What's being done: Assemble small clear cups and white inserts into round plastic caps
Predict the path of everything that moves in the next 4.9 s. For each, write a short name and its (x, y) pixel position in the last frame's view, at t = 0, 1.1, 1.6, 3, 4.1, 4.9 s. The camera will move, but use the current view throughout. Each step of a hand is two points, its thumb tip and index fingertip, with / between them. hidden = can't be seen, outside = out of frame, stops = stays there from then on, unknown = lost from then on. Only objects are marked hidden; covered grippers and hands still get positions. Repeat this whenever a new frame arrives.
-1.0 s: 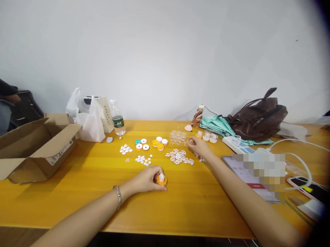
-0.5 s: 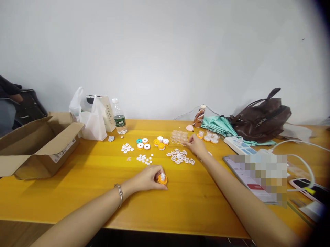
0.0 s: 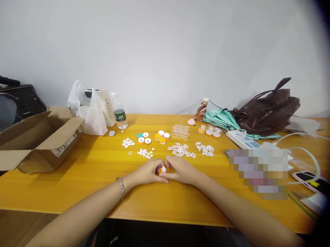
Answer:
white spoked insert: (164, 169) (168, 155) (165, 163) (164, 168) (165, 165) (166, 164)
left hand: (169, 183)/(163, 172) (166, 182)/(170, 171) (163, 163)/(169, 160) (164, 172)/(167, 164) (163, 169)/(166, 163) (164, 168)/(164, 162)
right hand: (161, 174)/(168, 170) (166, 158)/(161, 151) (165, 166)/(165, 180) (165, 172)/(163, 170) (167, 162)/(162, 167) (166, 163)/(167, 166)

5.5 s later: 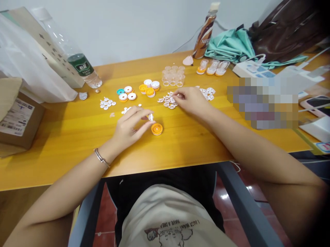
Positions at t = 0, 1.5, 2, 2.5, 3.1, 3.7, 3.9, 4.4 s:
white wheel insert with stem: (151, 117) (156, 121) (158, 126) (160, 132) (155, 124) (156, 123) (157, 117) (171, 96)
white gear insert: (150, 119) (153, 121) (153, 127) (154, 132) (151, 124) (151, 123) (146, 120) (148, 120)
left hand: (153, 122)/(153, 114) (155, 122)/(154, 122) (156, 124)/(155, 128) (155, 129)/(154, 134) (154, 122)/(151, 128) (154, 124)/(152, 128) (151, 119)/(148, 124) (152, 119)/(150, 126)
right hand: (174, 97)/(173, 99) (157, 127)/(155, 121) (156, 128)/(161, 128) (159, 130)/(157, 129) (157, 123)/(154, 120) (156, 122)/(158, 116) (159, 115)/(160, 110) (171, 99)/(172, 99)

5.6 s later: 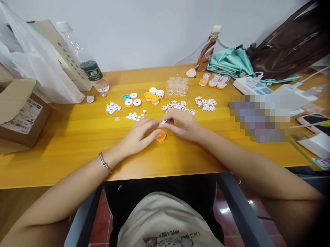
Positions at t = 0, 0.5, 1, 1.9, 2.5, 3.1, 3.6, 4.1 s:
orange round cap: (161, 136) (161, 136) (161, 136) (159, 136) (158, 136) (161, 129) (161, 116) (168, 95)
white gear insert: (163, 122) (197, 98) (199, 101) (196, 96) stops
left hand: (160, 132)/(163, 127) (162, 143)/(171, 131) unknown
right hand: (161, 126)/(162, 124) (192, 93)/(195, 98) (195, 100)/(197, 102) (166, 121)/(169, 120) (161, 146)/(162, 135) (163, 135)/(165, 130) (163, 121)/(163, 115) (167, 99)/(170, 96)

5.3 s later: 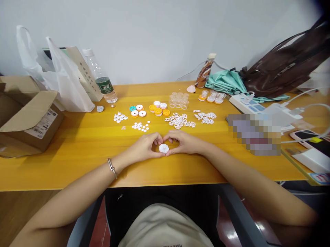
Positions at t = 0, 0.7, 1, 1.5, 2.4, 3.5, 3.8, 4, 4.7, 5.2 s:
left hand: (165, 154)/(163, 145) (164, 149)/(161, 148) (163, 149)/(162, 150) (151, 134)/(153, 135) (164, 148)/(165, 148) (167, 146)/(162, 145) (165, 145)/(161, 146) (165, 145)/(161, 146) (164, 145)/(160, 146) (159, 138)/(158, 139)

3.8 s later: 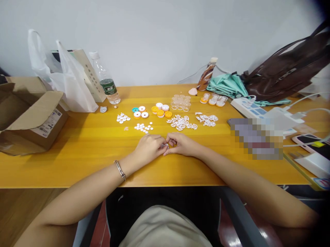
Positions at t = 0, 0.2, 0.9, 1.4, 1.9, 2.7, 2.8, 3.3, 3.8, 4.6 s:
left hand: (167, 146)/(163, 147) (167, 146)/(163, 147) (166, 146)/(161, 147) (161, 139)/(160, 140) (145, 127)/(143, 129) (163, 150)/(164, 148) (163, 149)/(164, 148) (163, 146)/(160, 144) stops

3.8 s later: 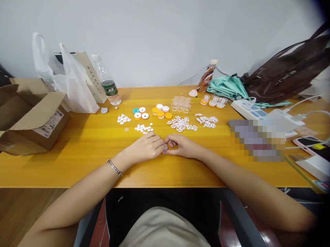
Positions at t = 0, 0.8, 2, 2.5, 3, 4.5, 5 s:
left hand: (163, 148)/(161, 147) (164, 148)/(161, 148) (165, 147)/(162, 146) (161, 139)/(159, 140) (127, 129)/(127, 130) (162, 152)/(163, 146) (162, 153)/(163, 146)
right hand: (164, 153)/(166, 147) (164, 153)/(166, 147) (164, 151)/(167, 147) (164, 152)/(164, 147) (165, 152)/(165, 147) (187, 118)/(188, 116) (216, 106)/(226, 97)

